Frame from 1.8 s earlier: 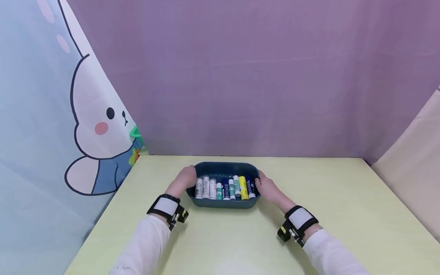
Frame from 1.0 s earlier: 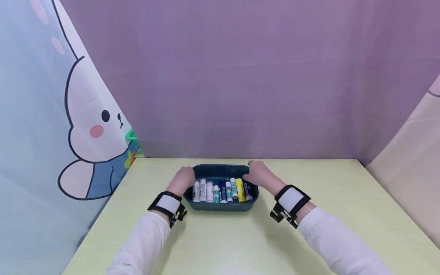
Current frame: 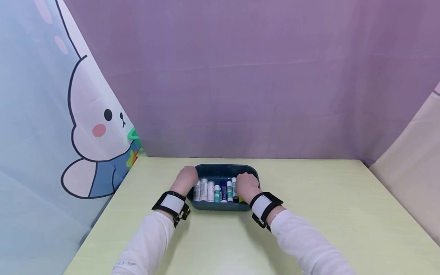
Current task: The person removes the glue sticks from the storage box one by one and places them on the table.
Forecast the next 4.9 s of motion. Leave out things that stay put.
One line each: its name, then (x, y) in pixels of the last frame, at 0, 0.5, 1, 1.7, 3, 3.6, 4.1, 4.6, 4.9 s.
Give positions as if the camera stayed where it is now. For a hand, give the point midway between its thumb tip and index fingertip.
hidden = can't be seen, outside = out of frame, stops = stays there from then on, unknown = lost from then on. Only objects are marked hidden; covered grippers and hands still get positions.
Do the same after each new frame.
dark blue glue stick: (248, 193) (248, 194) (247, 193) (249, 186) (273, 164) (272, 170) stops
right hand: (239, 188) (240, 187) (239, 186) (242, 176) (272, 167) (272, 172) stops

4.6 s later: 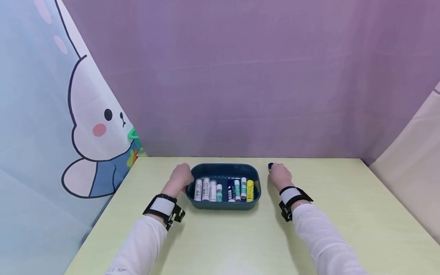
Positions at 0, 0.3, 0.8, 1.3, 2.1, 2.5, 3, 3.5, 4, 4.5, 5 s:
yellow glue stick: (250, 190) (250, 190) (250, 190) (250, 190) hidden hidden hidden hidden hidden (253, 178) (275, 161)
right hand: (272, 174) (271, 173) (264, 141) (243, 147) (238, 183) (243, 186) (241, 189) (242, 187) (240, 187) (246, 175) (268, 159)

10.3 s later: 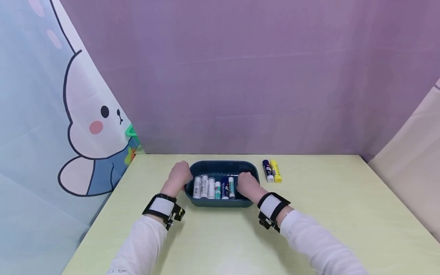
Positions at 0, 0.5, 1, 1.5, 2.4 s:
white and green glue stick: hidden hidden hidden (239, 176) (263, 154)
right hand: (239, 187) (239, 184) (239, 183) (240, 182) (262, 160)

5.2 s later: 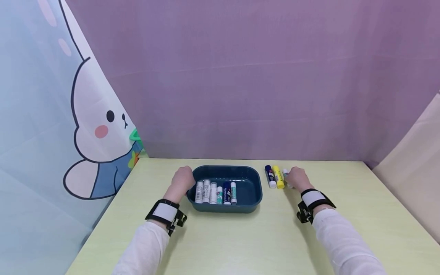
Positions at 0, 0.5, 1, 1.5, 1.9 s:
right hand: (288, 179) (286, 180) (285, 179) (285, 167) (274, 146)

